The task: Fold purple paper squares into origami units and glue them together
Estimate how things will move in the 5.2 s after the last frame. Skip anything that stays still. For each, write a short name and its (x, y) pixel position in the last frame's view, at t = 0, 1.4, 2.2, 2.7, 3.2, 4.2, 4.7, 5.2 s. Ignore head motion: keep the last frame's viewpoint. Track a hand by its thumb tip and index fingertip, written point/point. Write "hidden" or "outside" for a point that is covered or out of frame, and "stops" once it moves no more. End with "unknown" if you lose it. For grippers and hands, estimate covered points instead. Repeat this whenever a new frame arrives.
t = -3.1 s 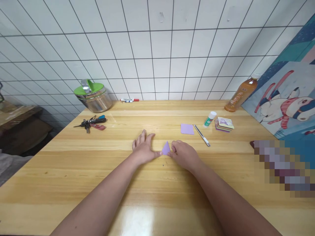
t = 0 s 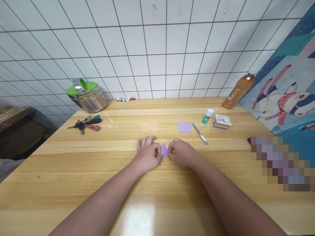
folded purple origami paper: (164, 151) (165, 152) (164, 150) hidden hidden (159, 142) (163, 142) (163, 143)
left hand: (162, 155)/(160, 154) (161, 154)/(161, 145) (159, 147)/(161, 149) (160, 149)/(164, 149) (159, 149)/(163, 149) (161, 147)/(161, 156) (164, 147)/(166, 154) (164, 149)/(166, 152)
right hand: (170, 153)/(170, 155) (172, 156)/(167, 153) (166, 155)/(166, 152) (169, 150)/(168, 150) (168, 150)/(165, 150) (169, 150)/(163, 144) (166, 146)/(169, 150) (168, 144)/(168, 150)

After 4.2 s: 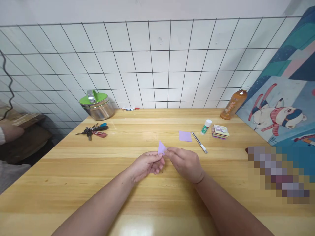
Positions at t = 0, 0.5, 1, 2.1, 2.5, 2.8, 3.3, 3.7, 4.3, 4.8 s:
folded purple origami paper: (162, 149) (165, 149) (165, 150) (164, 156) (165, 156) (165, 152) (165, 154) (168, 153) (168, 157) (166, 156)
left hand: (163, 154)/(163, 163) (166, 155)/(167, 162) (166, 156)/(168, 159) (164, 151)/(164, 157) (166, 158)/(166, 157) (165, 155)/(166, 162) (165, 160)/(168, 163) (167, 159)/(168, 162) (165, 158)/(168, 152) (165, 158)/(162, 149)
right hand: (171, 157)/(165, 152) (168, 153)/(171, 157) (170, 152)/(170, 157) (169, 160)/(163, 152) (168, 158)/(164, 147) (168, 158)/(163, 146) (168, 159)/(164, 149) (170, 158)/(166, 150) (170, 158)/(166, 149) (168, 156)/(167, 154)

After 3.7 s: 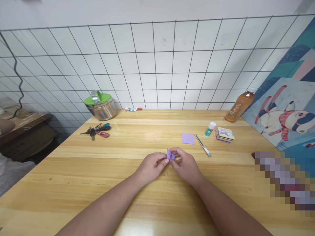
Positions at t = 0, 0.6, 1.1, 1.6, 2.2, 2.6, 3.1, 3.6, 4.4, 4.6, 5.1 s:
folded purple origami paper: (170, 155) (170, 159) (168, 158) (170, 159) (170, 156) (169, 158) (167, 154) (167, 154) (166, 155) stops
left hand: (169, 162)/(170, 164) (168, 161)/(171, 154) (167, 160)/(165, 151) (169, 168)/(169, 153) (168, 162)/(169, 148) (167, 157)/(170, 158) (168, 158)/(166, 154) (167, 157)/(167, 154) (172, 159)/(170, 159) (170, 157)/(169, 159) (170, 160)/(168, 155)
right hand: (172, 160)/(168, 152) (173, 160)/(169, 151) (171, 159)/(169, 157) (169, 158)/(171, 160) (172, 161)/(165, 155) (175, 158)/(172, 147) (173, 164)/(168, 161) (175, 166)/(167, 161) (171, 156)/(173, 156) (171, 160)/(169, 157) (169, 158)/(171, 156)

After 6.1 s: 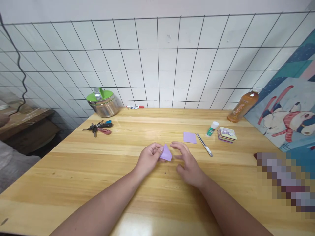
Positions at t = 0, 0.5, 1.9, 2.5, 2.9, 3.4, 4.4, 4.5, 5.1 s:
folded purple origami paper: (166, 154) (171, 154) (170, 159) (167, 154) (170, 159) (172, 164) (170, 163) stops
left hand: (166, 148)/(165, 150) (171, 154)/(172, 152) (173, 157)/(171, 158) (171, 155)/(167, 156) (171, 156)/(166, 158) (174, 159)/(172, 163) (170, 156)/(171, 161) (169, 156)/(171, 162) (171, 156)/(171, 166)
right hand: (177, 165)/(170, 148) (173, 155)/(176, 151) (173, 156)/(174, 156) (171, 156)/(172, 153) (174, 153)/(174, 154) (173, 157)/(174, 158) (175, 160)/(169, 160) (175, 160)/(169, 160) (175, 162)/(167, 162)

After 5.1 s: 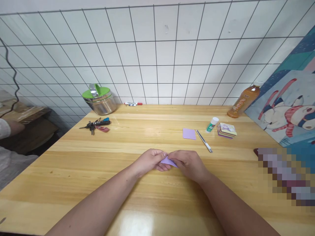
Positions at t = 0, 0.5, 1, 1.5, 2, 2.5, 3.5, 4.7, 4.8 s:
folded purple origami paper: (168, 161) (169, 160) (171, 161) (171, 162) (171, 162) (171, 163) (170, 154) (170, 150) (171, 149)
left hand: (169, 153)/(170, 162) (170, 154)/(170, 161) (169, 158)/(169, 166) (170, 156)/(170, 165) (171, 155)/(171, 164) (171, 157)/(171, 164) (167, 154)/(167, 159) (166, 153)/(169, 152) (166, 154)/(169, 152)
right hand: (174, 158)/(166, 159) (173, 156)/(169, 155) (171, 155)/(172, 159) (171, 155)/(172, 158) (171, 157)/(172, 158) (171, 158)/(172, 159) (172, 158)/(170, 149) (173, 155)/(170, 154) (174, 155)/(170, 154)

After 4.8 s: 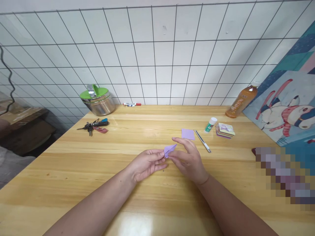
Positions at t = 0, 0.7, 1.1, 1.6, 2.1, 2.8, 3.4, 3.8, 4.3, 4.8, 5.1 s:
left hand: (165, 154)/(168, 153) (167, 154)/(167, 151) (168, 151)/(169, 156) (170, 153)/(169, 160) (167, 149)/(169, 158) (167, 150)/(169, 160) stops
right hand: (172, 155)/(169, 155) (171, 152)/(170, 152) (170, 151)/(171, 152) (170, 151)/(173, 151) (169, 151)/(171, 151) (170, 149)/(173, 152) (169, 152)/(171, 151) (170, 151)/(171, 153) (170, 152)/(171, 152) (171, 151)/(175, 153) (170, 151)/(175, 145)

